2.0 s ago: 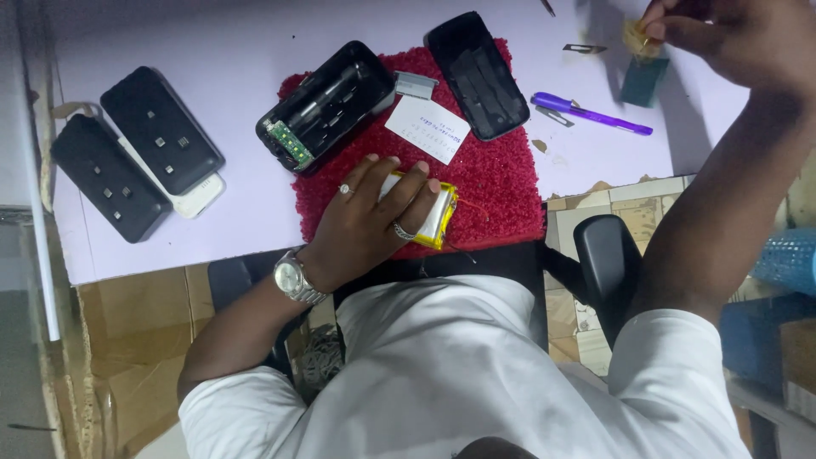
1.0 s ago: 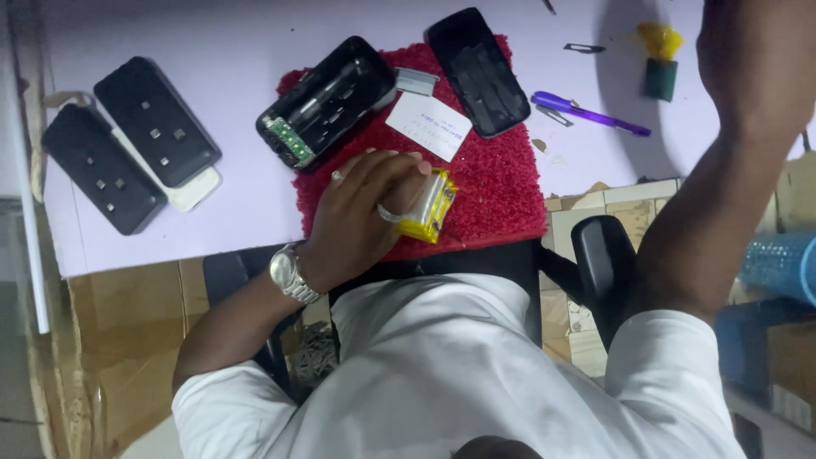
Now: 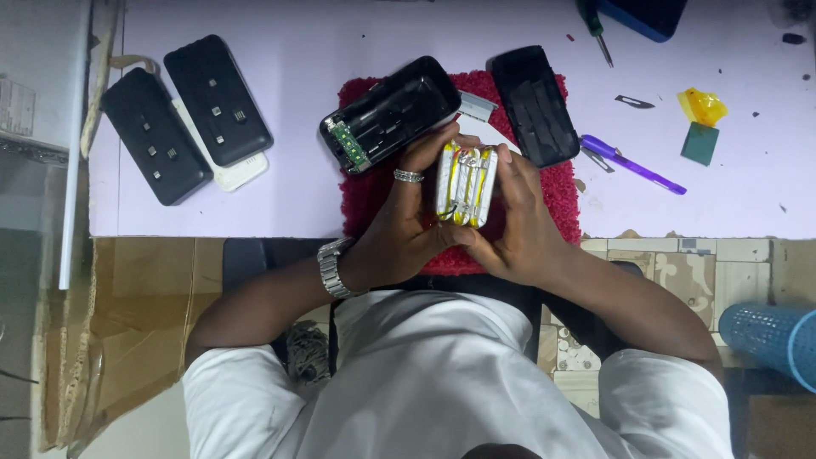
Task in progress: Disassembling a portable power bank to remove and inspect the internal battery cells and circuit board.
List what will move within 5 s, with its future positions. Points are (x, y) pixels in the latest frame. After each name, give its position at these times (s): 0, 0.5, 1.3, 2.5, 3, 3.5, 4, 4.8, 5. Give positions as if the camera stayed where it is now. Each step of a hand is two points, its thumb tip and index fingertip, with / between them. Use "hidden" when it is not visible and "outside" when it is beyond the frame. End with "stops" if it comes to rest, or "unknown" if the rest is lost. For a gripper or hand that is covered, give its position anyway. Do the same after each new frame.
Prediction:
left hand: (476, 239)/(455, 125) (472, 233)/(458, 131) (478, 232)/(464, 135) (484, 219)/(460, 123) (484, 219)/(462, 123) (486, 233)/(467, 125) (491, 256)/(473, 160) (475, 226)/(465, 131) (475, 228)/(465, 129)
right hand: (457, 233)/(504, 154) (455, 230)/(501, 149) (461, 226)/(506, 153) (465, 209)/(495, 128) (463, 209)/(496, 126) (465, 220)/(507, 139) (455, 242)/(491, 159) (476, 224)/(483, 126) (475, 221)/(484, 123)

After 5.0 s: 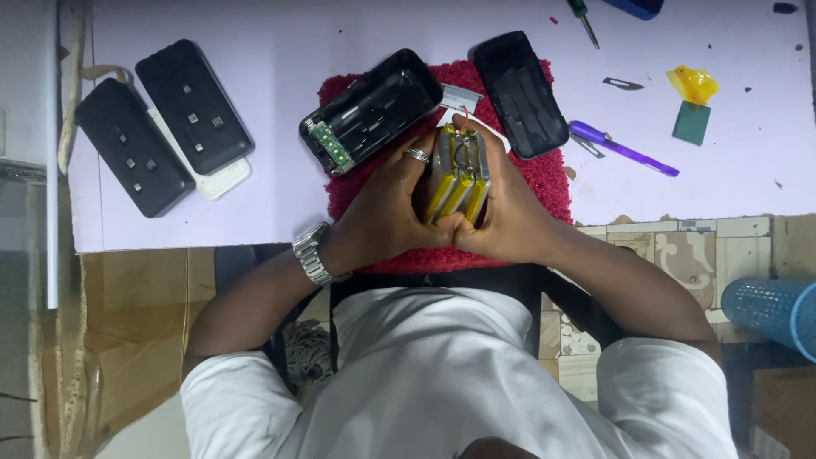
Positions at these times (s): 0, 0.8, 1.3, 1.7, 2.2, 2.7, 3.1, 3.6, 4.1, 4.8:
silver battery cell stack with wires: (458, 172) (460, 176) (459, 197) (459, 185) (458, 204) (455, 208) (457, 205) (459, 199) (452, 194) (442, 191)
left hand: (460, 224)/(446, 123) (446, 222)/(444, 136) (444, 220)/(452, 151) (459, 224)/(443, 149) (459, 222)/(456, 159) (461, 217)/(459, 164) (460, 220)/(456, 160) (458, 231)/(451, 155) (449, 227)/(447, 153) (467, 236)/(449, 154)
right hand: (461, 216)/(463, 116) (466, 206)/(470, 129) (463, 221)/(465, 150) (470, 220)/(466, 139) (460, 244)/(469, 159) (463, 238)/(476, 172) (463, 233)/(479, 167) (465, 237)/(473, 154) (457, 240)/(464, 150) (471, 235)/(472, 176)

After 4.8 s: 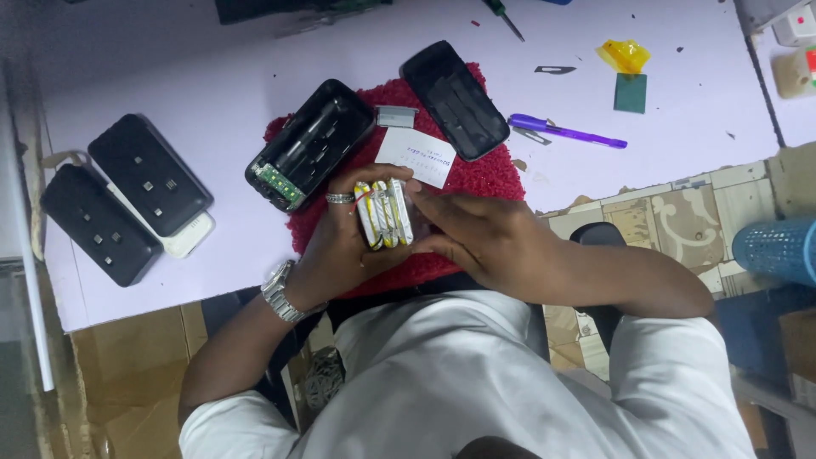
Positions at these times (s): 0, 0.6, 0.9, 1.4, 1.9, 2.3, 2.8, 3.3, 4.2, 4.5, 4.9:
silver battery cell stack with wires: (384, 213) (378, 233) (382, 213) (388, 220) (392, 215) (394, 215) (392, 230) (390, 230) (384, 236) (390, 240) (382, 235)
dark-handled metal screwdriver: hidden hidden hidden hidden hidden (412, 70) (442, 243) (439, 248) (424, 258) (429, 260) (446, 272)
left hand: (421, 250)/(383, 177) (421, 268)/(376, 193) (412, 241)/(363, 181) (420, 241)/(367, 188) (425, 250)/(375, 184) (425, 261)/(379, 179) (419, 244)/(374, 197) (411, 234)/(366, 201) (421, 248)/(367, 198) (425, 249)/(373, 205) (419, 247)/(366, 199)
right hand: (419, 250)/(407, 194) (405, 265)/(401, 238) (406, 180)/(405, 163) unknown

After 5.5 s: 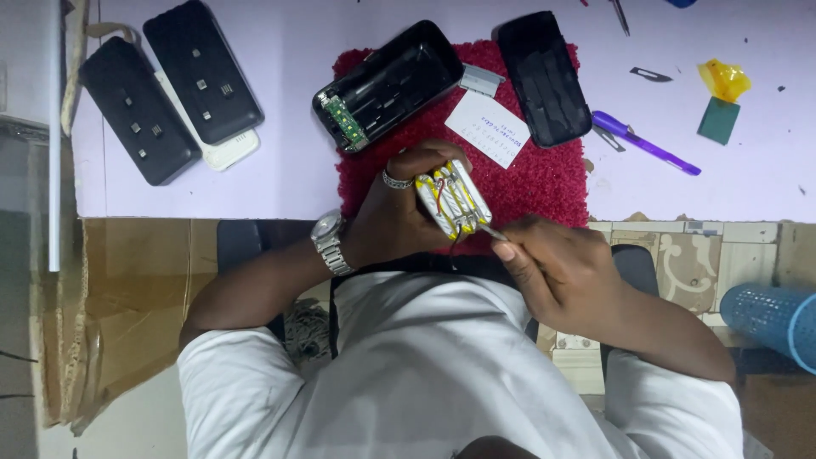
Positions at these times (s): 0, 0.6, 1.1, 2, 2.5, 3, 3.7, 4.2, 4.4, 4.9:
silver battery cell stack with wires: (453, 200) (454, 195) (459, 205) (471, 163) (445, 181) stops
dark-handled metal screwdriver: (497, 236) (495, 230) (528, 211) (526, 163) (518, 198) (503, 200) (499, 199) (491, 196) (490, 194) (488, 211)
left hand: (479, 213)/(447, 157) (476, 210)/(444, 156) (489, 223)/(462, 165) (486, 230)/(446, 118) (486, 222)/(457, 162) (485, 219)/(461, 154) (483, 224)/(471, 166) (479, 223)/(464, 162) (478, 222)/(456, 156) (480, 221)/(470, 168)
right hand: (500, 245)/(489, 246) (502, 239)/(495, 243) (533, 214)/(512, 238) (468, 209)/(504, 178) (502, 216)/(498, 193) (519, 212)/(521, 208) (515, 209)/(524, 214) (511, 195)/(512, 200) (510, 189)/(507, 195) (498, 225)/(497, 220)

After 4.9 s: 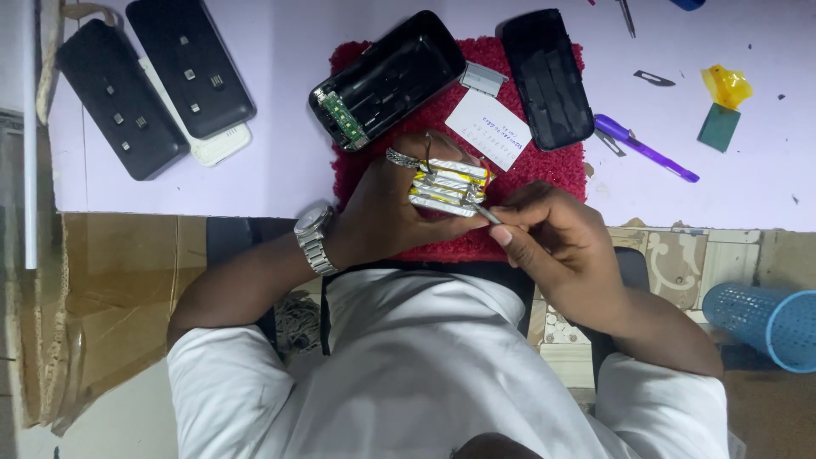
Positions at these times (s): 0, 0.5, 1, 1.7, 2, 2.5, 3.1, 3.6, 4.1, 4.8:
silver battery cell stack with wires: (449, 186) (446, 185) (445, 176) (456, 175) (452, 167) (472, 153) (509, 150) (520, 149) (525, 147) (506, 146)
single yellow-edged battery cell: hidden hidden hidden hidden hidden (433, 171) (421, 148) (425, 151) (417, 184) outside
dark-handled metal screwdriver: (490, 217) (480, 204) (478, 197) (498, 197) (495, 197) (502, 191) (556, 173) (576, 167) (584, 163) (562, 156)
left hand: (481, 227)/(472, 172) (479, 221)/(464, 165) (479, 220)/(452, 146) (482, 223)/(445, 135) (478, 224)/(409, 117) (457, 202)/(441, 113) (402, 135)/(395, 107) (400, 126)/(406, 111) (400, 136)/(413, 125) outside
right hand: (500, 232)/(499, 227) (510, 215)/(492, 204) (489, 205)/(487, 192) (454, 215)/(451, 146) (457, 203)/(478, 176) (457, 204)/(474, 177) (511, 158)/(513, 157) (532, 151)/(521, 145) (536, 147)/(520, 139) (519, 147)/(504, 126)

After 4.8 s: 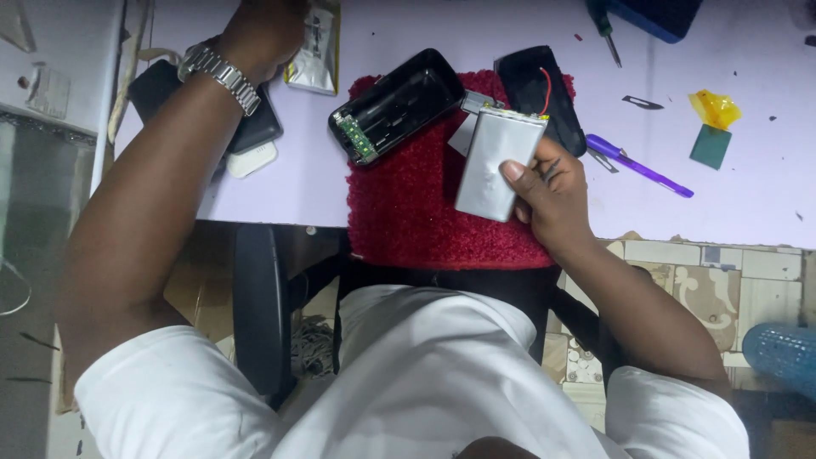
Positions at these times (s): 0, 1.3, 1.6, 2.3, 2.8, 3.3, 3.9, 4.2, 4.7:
silver battery cell stack with wires: (500, 163) (501, 154) (505, 158) (509, 158) (486, 181) (464, 176) (458, 166) stops
single yellow-edged battery cell: (314, 46) (328, 54) stops
dark-handled metal screwdriver: (551, 171) (526, 188) (523, 194) (523, 192) (513, 209) (522, 209) (496, 207) stops
left hand: (306, 12)/(314, 26) (496, 194)/(482, 115) (508, 195)/(487, 120) (495, 193)/(493, 119) (492, 223)/(473, 120) (470, 185)/(453, 133) (477, 188)/(445, 124) (480, 188)/(448, 125) (479, 183)/(448, 130)
right hand: (510, 163)/(499, 147) (505, 179)/(497, 161) (505, 181)/(503, 144) (506, 180)/(506, 139) (497, 210)/(498, 151) (518, 225)/(526, 195) (515, 229)/(501, 195) stops

